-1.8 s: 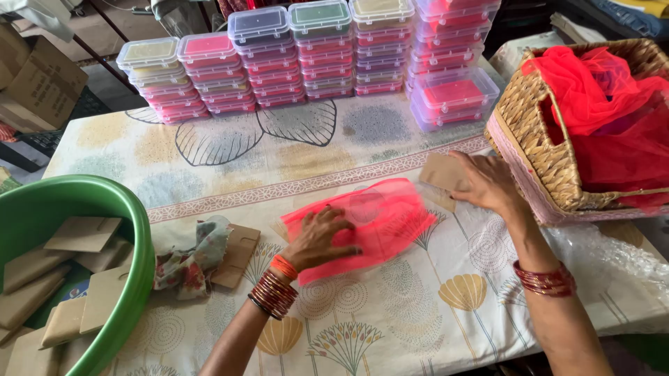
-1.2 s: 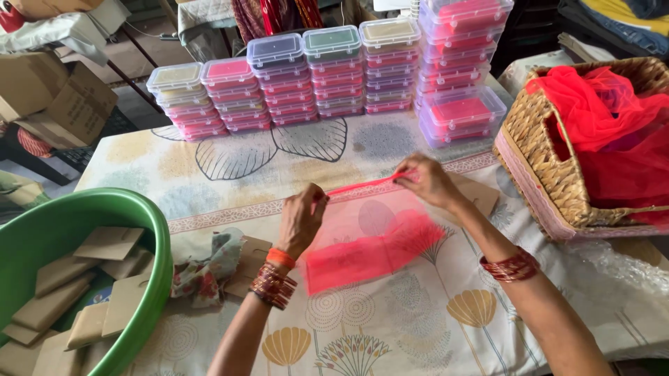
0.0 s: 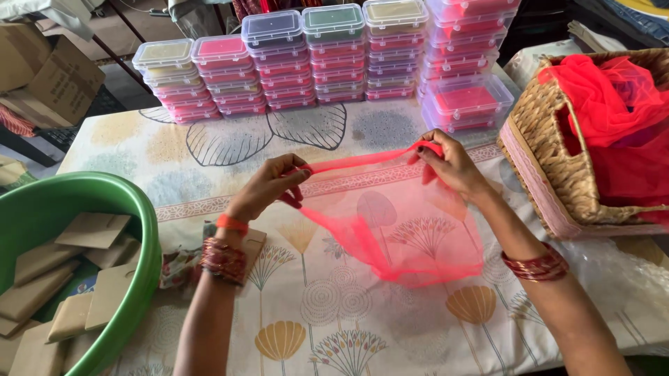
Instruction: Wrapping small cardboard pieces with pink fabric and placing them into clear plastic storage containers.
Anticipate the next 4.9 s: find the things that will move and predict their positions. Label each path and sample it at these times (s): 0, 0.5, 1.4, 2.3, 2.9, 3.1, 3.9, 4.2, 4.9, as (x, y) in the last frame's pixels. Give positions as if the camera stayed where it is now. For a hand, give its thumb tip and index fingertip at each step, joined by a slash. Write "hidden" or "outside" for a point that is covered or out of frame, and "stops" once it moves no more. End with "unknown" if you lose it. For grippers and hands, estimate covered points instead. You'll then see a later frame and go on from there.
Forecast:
sheer pink fabric square: (397, 217) (397, 201) (393, 193) (375, 236) (381, 248) (376, 252) stops
left hand: (306, 171)/(308, 175) (323, 150)/(313, 140) (359, 219)/(362, 217) (306, 311)/(307, 309) (325, 202)/(316, 190) (321, 192)/(310, 188) (369, 215)/(351, 188) (335, 210)/(314, 186) outside/(350, 316)
right hand: (419, 150)/(415, 149) (418, 132)/(425, 118) (447, 245)/(446, 236) (452, 295)/(448, 281) (419, 228)/(415, 209) (393, 250)/(392, 219) (370, 235)/(371, 209) (410, 208)/(419, 180) (416, 297)/(403, 256)

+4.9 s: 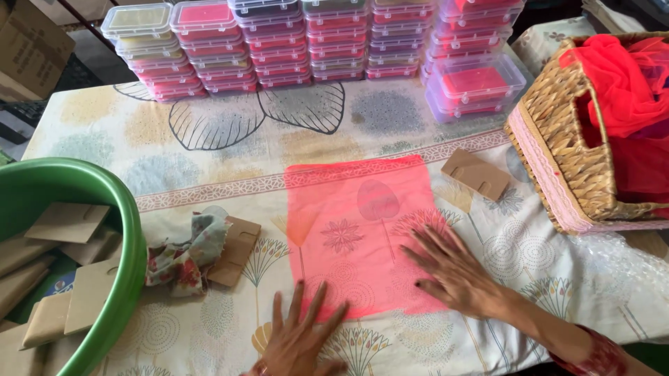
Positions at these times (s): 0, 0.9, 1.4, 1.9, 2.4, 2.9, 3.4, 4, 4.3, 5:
small brown cardboard piece: (476, 174) (470, 165) (380, 193) (358, 210) (357, 219) stops
small brown cardboard piece: (234, 251) (234, 251) (234, 251) (234, 251) (234, 251) (258, 231) (339, 194) (286, 222) (298, 226) (369, 203)
left hand: (345, 369)/(347, 301) (373, 277)/(364, 235) (371, 278)/(362, 234) (332, 231)/(324, 212) (336, 233)/(334, 216) (347, 232)/(350, 218) (337, 235)/(298, 197) (311, 227)/(276, 202) (330, 245)/(299, 195) (330, 227)/(318, 187)
right hand: (416, 285)/(404, 243) (471, 184)/(479, 147) (391, 221)/(387, 170) (373, 233)/(364, 185) (271, 225)/(261, 196) (263, 217)/(249, 185) (337, 181)/(333, 153) (320, 253)/(304, 205) (330, 253)/(312, 205) (392, 225)/(390, 178)

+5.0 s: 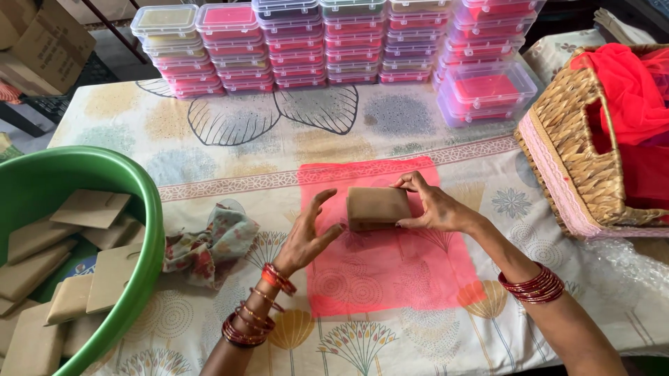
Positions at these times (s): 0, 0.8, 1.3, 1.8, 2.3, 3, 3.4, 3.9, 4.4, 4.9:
sheer pink fabric square: (380, 238) (380, 238) (380, 238) (380, 238) (380, 238) (380, 238) (380, 238) (380, 238) (383, 242) (389, 256)
left hand: (341, 226)/(331, 188) (355, 238)/(349, 191) (353, 236)/(349, 192) (353, 239)/(348, 189) (351, 237)/(348, 193) (349, 238)/(349, 191) (349, 241)/(350, 193) (353, 205)/(344, 173) (347, 177)/(337, 168) (346, 239)/(345, 236)
right hand: (400, 227)/(400, 182) (406, 233)/(395, 185) (406, 231)/(396, 186) (409, 229)/(399, 185) (410, 230)/(400, 187) (410, 231)/(400, 185) (413, 233)/(401, 185) (403, 194)/(398, 169) (386, 181)/(392, 163) (426, 232)/(415, 226)

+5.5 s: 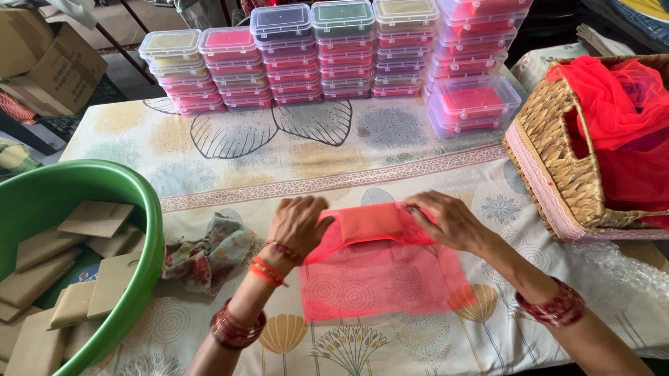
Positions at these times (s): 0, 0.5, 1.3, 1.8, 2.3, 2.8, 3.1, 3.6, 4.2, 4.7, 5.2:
sheer pink fabric square: (378, 261) (376, 259) (375, 259) (377, 267) (378, 271) (380, 273) (383, 279) (376, 239) (379, 258) (385, 271) (374, 237)
left hand: (330, 219)/(319, 213) (359, 247)/(348, 199) (359, 243)/(356, 203) (359, 258)/(363, 240) (362, 270)/(369, 254) (366, 286)/(352, 246) (360, 290)/(358, 256) (353, 248)/(353, 226) (363, 263)/(356, 225) (354, 292)/(352, 258) (338, 236)/(365, 227)
right hand: (413, 215)/(406, 207) (384, 238)/(377, 198) (383, 240)/(378, 209) (403, 251)/(382, 240) (393, 270)/(383, 247) (395, 285)/(388, 241) (403, 281)/(388, 248) (399, 240)/(382, 221) (393, 260)/(382, 221) (413, 289)/(401, 248) (419, 227)/(392, 215)

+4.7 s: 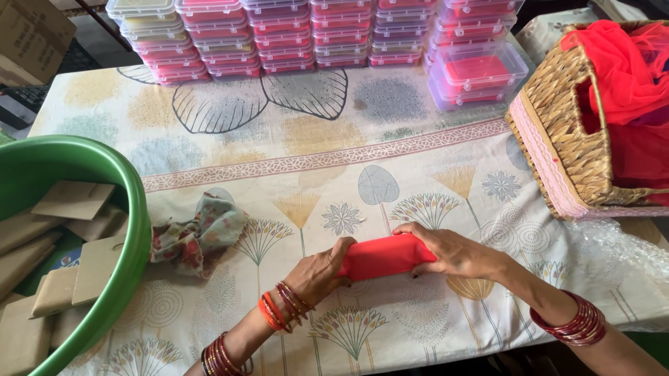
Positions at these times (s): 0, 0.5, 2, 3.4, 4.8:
sheer pink fabric square: (385, 257) (373, 223) (369, 224) (372, 214) (356, 226)
left hand: (352, 279)/(351, 245) (336, 222)/(364, 213) (357, 218)/(361, 215) (395, 244)/(371, 189) (361, 245)/(354, 200)
right hand: (413, 276)/(401, 234) (420, 212)/(393, 200) (354, 265)/(371, 224) (391, 204)/(384, 209) outside

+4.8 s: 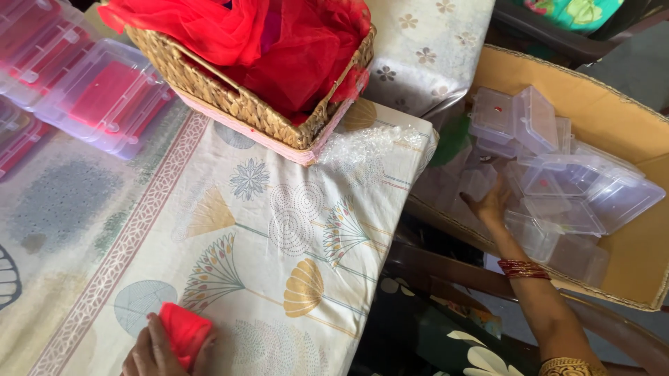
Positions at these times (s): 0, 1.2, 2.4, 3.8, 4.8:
sheer pink fabric square: (183, 334) outside outside outside outside
clear plastic lidded container: (481, 182) (531, 118) outside outside outside
left hand: (210, 336)/(150, 321) outside/(53, 360) outside outside outside
right hand: (460, 195)/(504, 172) (495, 143)/(511, 116) outside (155, 316)/(141, 292) outside

